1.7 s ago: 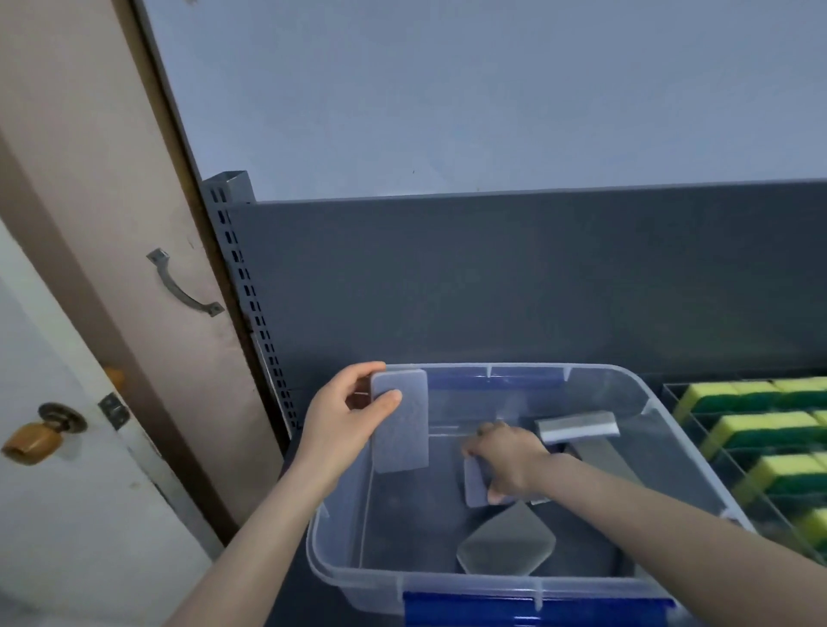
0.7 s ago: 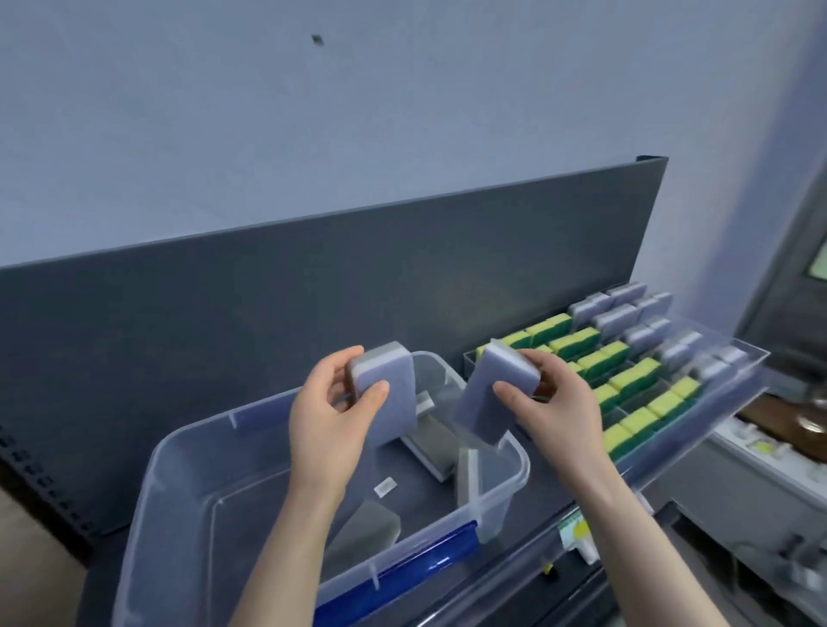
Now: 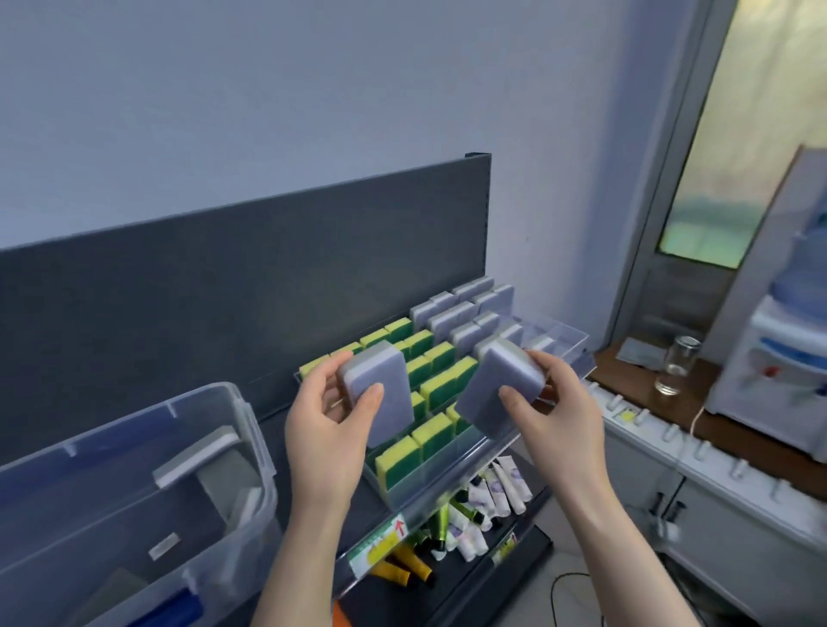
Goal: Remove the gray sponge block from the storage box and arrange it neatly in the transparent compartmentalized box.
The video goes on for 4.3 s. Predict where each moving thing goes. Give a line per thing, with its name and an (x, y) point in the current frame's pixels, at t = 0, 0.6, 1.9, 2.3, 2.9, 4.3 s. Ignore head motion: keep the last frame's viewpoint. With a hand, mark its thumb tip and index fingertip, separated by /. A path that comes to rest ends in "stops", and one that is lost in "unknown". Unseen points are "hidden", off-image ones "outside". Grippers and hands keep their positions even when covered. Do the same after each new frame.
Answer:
gray sponge block: (380, 392) (510, 326) (507, 254) (513, 272) (518, 293) (520, 298)
gray sponge block: (499, 385) (610, 332) (543, 256) (539, 274) (534, 284) (537, 290)
left hand: (376, 386)/(355, 352) (496, 333)/(488, 304) (501, 265)/(486, 245) (507, 286)/(502, 265) (509, 297)/(508, 286) (493, 296)/(477, 282)
right hand: (505, 387)/(521, 351) (603, 344)/(623, 312) (541, 267)/(542, 250) (541, 288)/(539, 271) (532, 289)/(519, 286) (507, 279)/(488, 266)

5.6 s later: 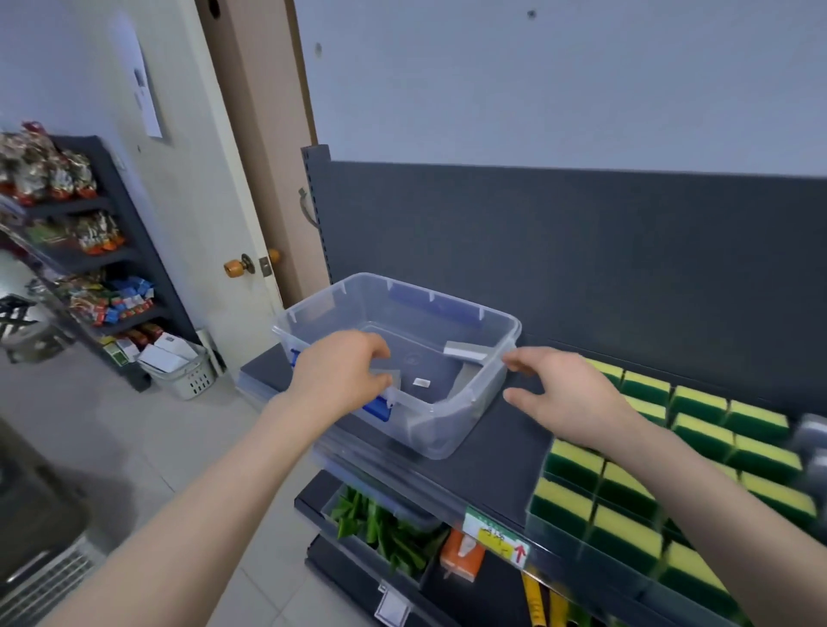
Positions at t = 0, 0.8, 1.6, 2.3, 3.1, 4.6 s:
gray sponge block: (386, 381) (386, 381) (388, 331) (382, 305) (382, 309) (404, 291)
gray sponge block: (468, 352) (468, 352) (468, 352) (423, 321) (405, 359) (430, 324)
left hand: (390, 370)/(387, 349) (360, 339)/(361, 329) (377, 339)/(390, 321) (384, 297)/(381, 271) (382, 301)/(381, 274) (399, 282)/(400, 248)
right hand: (505, 385)/(498, 347) (391, 376)/(384, 360) (386, 338)/(393, 322) (423, 330)/(432, 329) (408, 358)/(430, 370) (434, 329)/(454, 309)

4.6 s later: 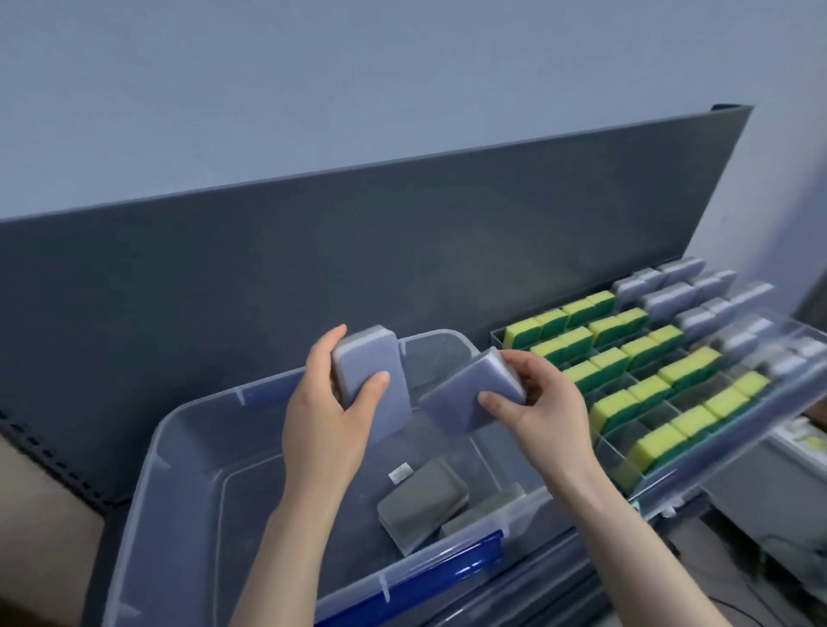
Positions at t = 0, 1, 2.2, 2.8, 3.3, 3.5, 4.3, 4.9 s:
gray sponge block: (373, 383) (823, 362) (824, 266) (796, 275) (798, 298) (792, 310) (772, 325) hidden
gray sponge block: (472, 394) outside outside outside outside outside (819, 304) outside
left hand: (377, 375)/(343, 327) (823, 358)/(817, 316) (825, 268)/(815, 237) (792, 282)/(798, 255) (801, 301)/(806, 277) (798, 309)/(796, 289) (778, 324)/(765, 309) (774, 326)/(744, 315)
right hand: (483, 397)/(492, 357) outside outside outside (826, 296)/(807, 276) (822, 295)/(791, 282) (807, 314)/(776, 299) (782, 306)/(755, 293)

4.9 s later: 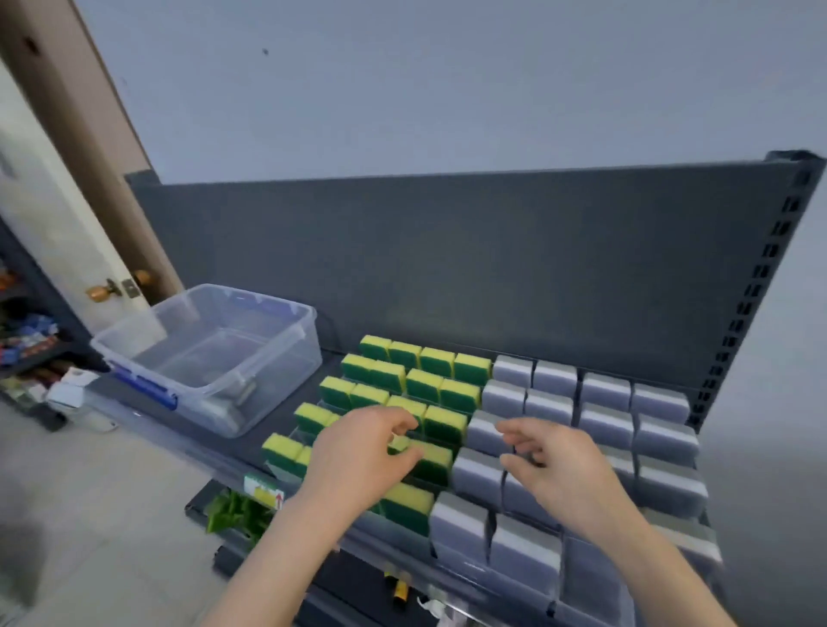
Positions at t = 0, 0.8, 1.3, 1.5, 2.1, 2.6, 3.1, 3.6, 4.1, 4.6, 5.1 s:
gray sponge block: hidden (217, 384) (217, 384) (217, 384) (217, 384) (216, 383) (193, 336) (194, 322) (204, 311) stops
gray sponge block: hidden (221, 416) (221, 416) (221, 416) (221, 416) (221, 416) (221, 416) (221, 416) (223, 407) (253, 401) (267, 392)
left hand: (424, 445)/(422, 417) (125, 416)/(132, 396) (124, 369)/(135, 355) (144, 350)/(152, 335) (206, 349)/(220, 335) (205, 384)/(226, 376) (193, 339)/(200, 324) (213, 307)/(219, 318) (211, 302)/(219, 289) stops
right hand: (503, 454)/(491, 419) (246, 418)/(253, 389) (208, 367)/(210, 352) (193, 341)/(195, 327) (232, 323)/(238, 316) (223, 318)/(233, 309) (197, 350)/(227, 320) (197, 329)/(198, 308) (214, 378)/(215, 380) (239, 372)/(255, 370) (246, 386)/(271, 376)

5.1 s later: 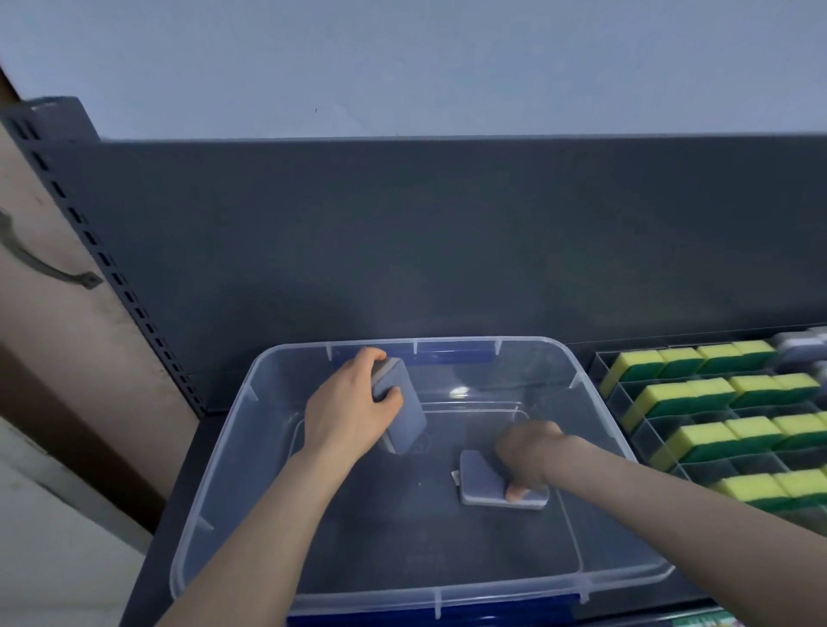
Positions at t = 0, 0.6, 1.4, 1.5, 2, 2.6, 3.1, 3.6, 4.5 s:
gray sponge block: (399, 406) (400, 410) (414, 411) (425, 402) (563, 407) outside outside outside outside
gray sponge block: (499, 481) (444, 471) (519, 435) (533, 439) (702, 456) outside outside outside outside
left hand: (390, 382)/(380, 356) (392, 387)/(383, 358) (412, 410)/(419, 371) (421, 410)/(429, 368) (549, 417)/(572, 367) outside outside outside outside
right hand: (513, 491)/(512, 456) (441, 470)/(457, 442) (527, 446)/(544, 407) (543, 450)/(561, 412) (737, 489)/(774, 439) outside outside outside outside

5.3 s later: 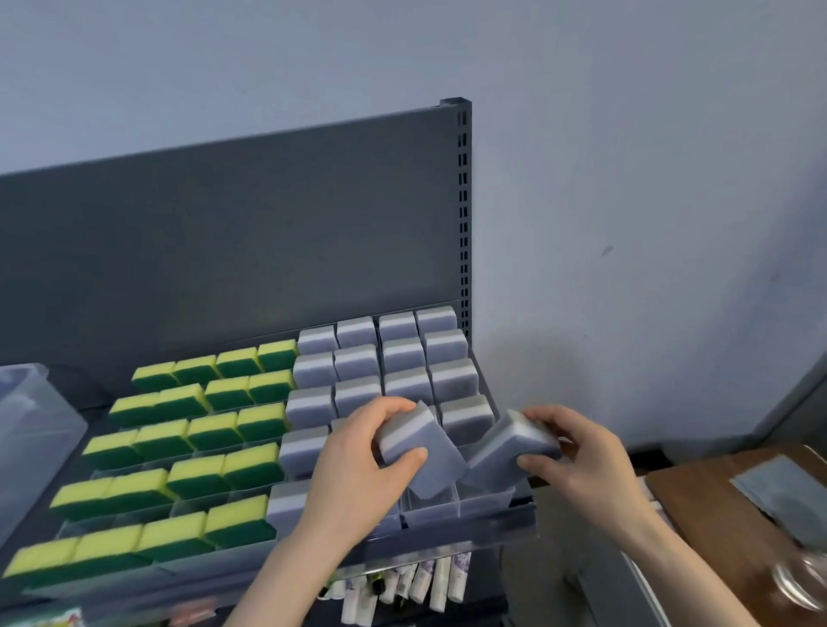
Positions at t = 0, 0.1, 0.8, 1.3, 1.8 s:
gray sponge block: (423, 450) (419, 454) (416, 464) (433, 485) (430, 480)
gray sponge block: (509, 451) (509, 453) (498, 459) (476, 477) (478, 474)
left hand: (424, 452)/(422, 412) (421, 456)/(417, 419) (416, 463)/(419, 433) (432, 488)/(440, 450) (439, 486)/(442, 426)
right hand: (521, 464)/(520, 428) (521, 465)/(520, 429) (519, 462)/(500, 437) (493, 465)/(466, 448) (481, 474)/(455, 426)

